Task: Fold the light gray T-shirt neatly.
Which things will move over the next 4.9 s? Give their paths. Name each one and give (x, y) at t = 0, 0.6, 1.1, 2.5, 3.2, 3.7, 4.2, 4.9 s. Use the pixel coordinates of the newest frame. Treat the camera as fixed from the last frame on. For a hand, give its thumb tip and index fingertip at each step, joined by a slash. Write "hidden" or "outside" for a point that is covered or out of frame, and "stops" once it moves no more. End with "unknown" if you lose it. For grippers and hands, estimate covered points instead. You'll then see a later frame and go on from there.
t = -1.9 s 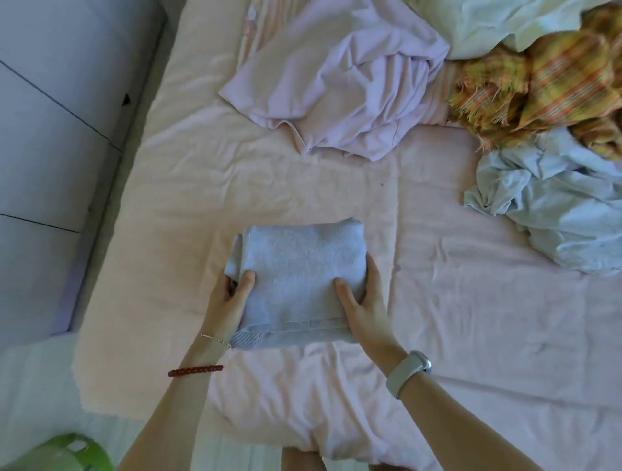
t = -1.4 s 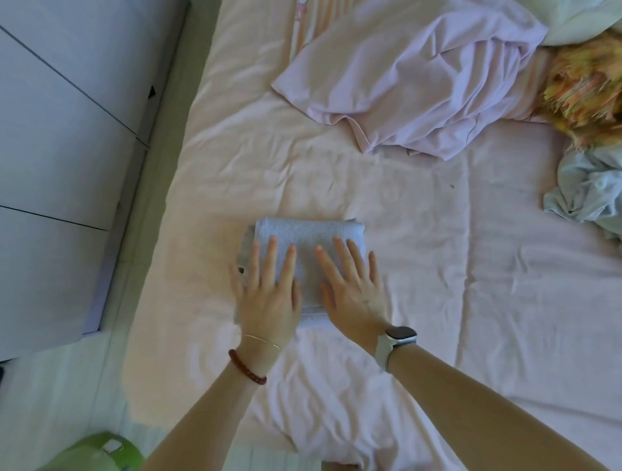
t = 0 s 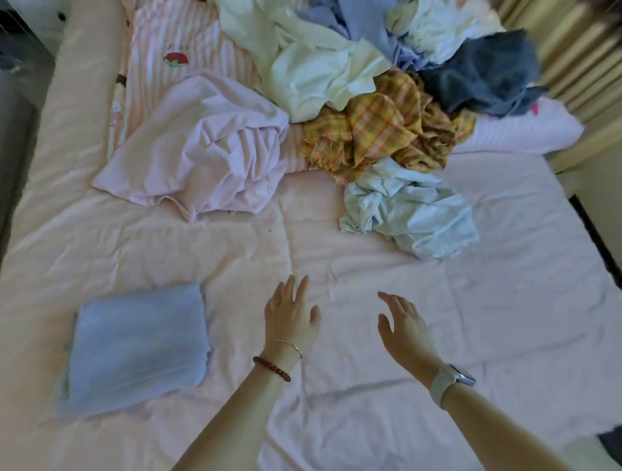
light gray T-shirt with pink paw prints: (408, 209) (408, 209) (404, 264) (389, 333) (411, 341) (414, 353) outside hidden
left hand: (314, 301)/(303, 269) (375, 306)/(363, 278) (388, 297)/(358, 282) (401, 245)/(393, 235) (415, 256)/(419, 261) (412, 278)/(400, 258) outside unknown
right hand: (382, 315)/(380, 290) (420, 230)/(425, 204) (447, 395)/(424, 386) (446, 262)/(443, 260) (440, 245)/(425, 208) (473, 227)/(457, 220) unknown

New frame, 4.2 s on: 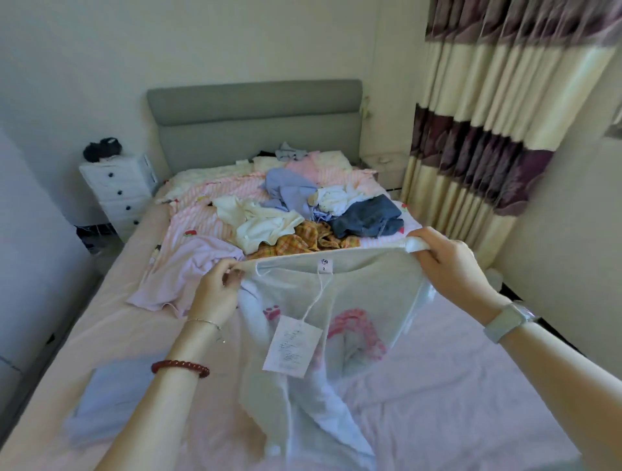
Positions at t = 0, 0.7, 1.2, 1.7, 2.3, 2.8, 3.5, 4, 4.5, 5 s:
light gray T-shirt with pink paw prints: (326, 359) outside (348, 352) (339, 351) (346, 359) (367, 350) (373, 345) (364, 337) (361, 345) (370, 334)
left hand: (236, 270)/(246, 269) (292, 248)/(283, 248) (283, 242)/(278, 246) (304, 303)/(302, 296) (364, 316)/(359, 304) (384, 311)/(377, 299) (396, 292)/(393, 294) (419, 317)/(413, 308) (430, 337)/(426, 324) (402, 310)/(409, 313)
right hand: (414, 242)/(403, 240) outside (412, 247)/(407, 244) (379, 304)/(380, 294) (402, 312)/(403, 316) (442, 298)/(443, 304) (446, 335)/(449, 340) (440, 307)/(443, 309) (433, 303)/(430, 306) (423, 318)/(421, 314)

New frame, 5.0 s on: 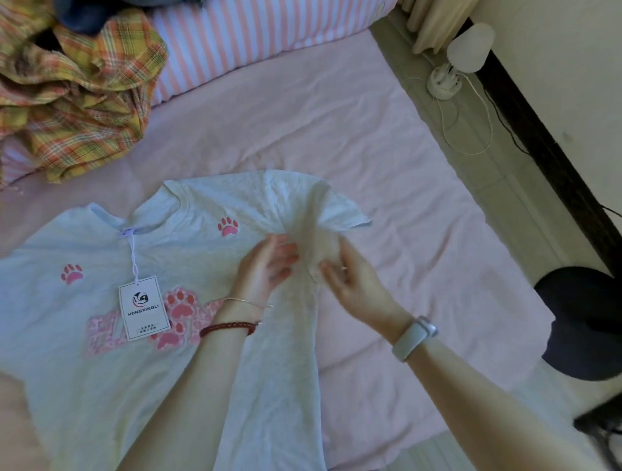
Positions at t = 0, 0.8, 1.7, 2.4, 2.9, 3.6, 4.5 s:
light gray T-shirt with pink paw prints: (180, 364) (166, 375) (173, 381) (124, 405) (94, 423) (88, 405) (34, 423)
left hand: (278, 236)/(292, 239) (243, 281)/(241, 291) (110, 360)/(113, 355) outside outside outside outside
right hand: (318, 262)/(319, 237) (245, 191)/(244, 175) (198, 298)/(192, 265) (98, 391)/(110, 351) (81, 359)/(87, 337) outside outside

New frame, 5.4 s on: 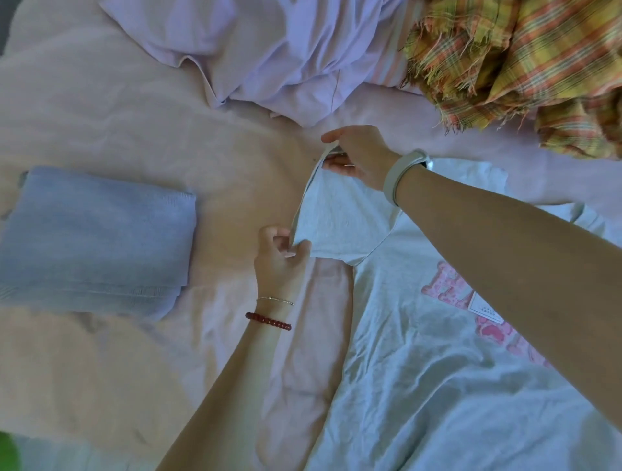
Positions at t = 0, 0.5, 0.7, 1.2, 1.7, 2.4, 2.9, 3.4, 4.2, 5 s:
light gray T-shirt with pink paw prints: (476, 354) (488, 365) (488, 364) (486, 365) (491, 353) (513, 343) (501, 385) (488, 429) (471, 431) (458, 434)
left hand: (303, 242)/(292, 235) (433, 313)/(454, 305) (444, 330)/(447, 322) (451, 288)/(443, 256) (469, 242)/(479, 222) (486, 220)/(494, 148) unknown
right hand: (339, 142)/(323, 140) (533, 246)/(535, 228) (535, 266)/(533, 250) (473, 303)/(461, 277) (592, 254)/(583, 248) (582, 247)/(613, 199) unknown

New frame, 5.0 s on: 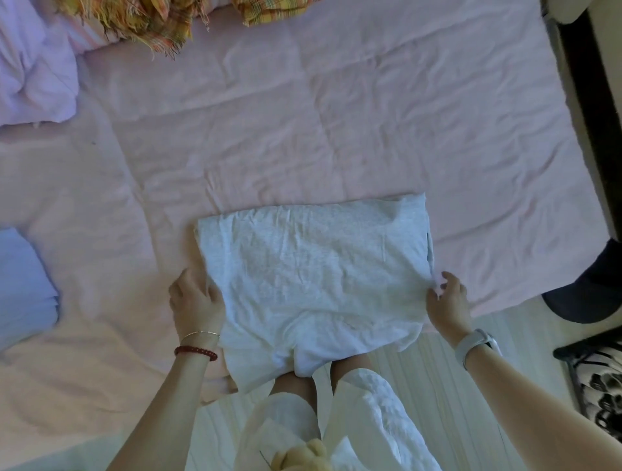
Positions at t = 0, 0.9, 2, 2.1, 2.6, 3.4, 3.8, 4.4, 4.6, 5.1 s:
light gray T-shirt with pink paw prints: (319, 282) (320, 278) (312, 193) (312, 196) (311, 198) (314, 196) (311, 194) (310, 193) (310, 193) (317, 193)
left hand: (212, 286)/(193, 273) (240, 224)/(233, 204) (194, 235)/(212, 221) (214, 255)/(227, 242) (204, 145)/(195, 150) (183, 142)/(182, 154) (189, 143)/(183, 159) (264, 185)/(257, 162) (264, 187)/(240, 161) (322, 213)/(310, 186)
right hand: (433, 290)/(443, 274) (390, 211)/(389, 182) (419, 206)/(411, 208) (413, 237)/(405, 228) (414, 149)/(424, 134) (439, 131)/(439, 124) (324, 172)/(320, 151) (420, 155)/(426, 138) (419, 157)/(431, 153) (418, 181)/(420, 176)

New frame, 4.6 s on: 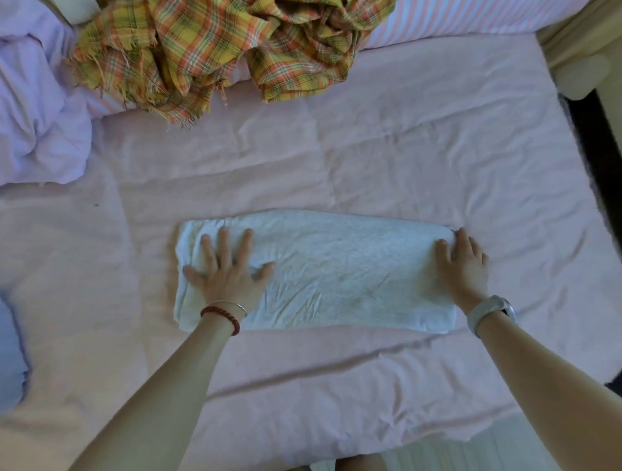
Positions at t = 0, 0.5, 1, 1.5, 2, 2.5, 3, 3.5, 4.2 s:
light gray T-shirt with pink paw prints: (319, 272) (326, 273) (261, 266) (255, 270) (247, 277) (237, 265) (248, 278) (258, 276) (259, 276)
left hand: (269, 261)/(246, 231) (331, 292)/(319, 261) (159, 286)/(192, 283) (201, 270)/(183, 273) (191, 268)/(191, 272) (166, 259)/(162, 266) (203, 296)/(205, 291) (238, 308)/(242, 308) (201, 257)/(196, 272)
right hand: (438, 239)/(450, 232) (439, 272)/(440, 262) (226, 300)/(210, 261) (257, 294)/(256, 271) (273, 329)/(300, 272) (300, 311)/(304, 265) (311, 327)/(296, 279) (333, 300)/(296, 280) (287, 290)/(294, 257)

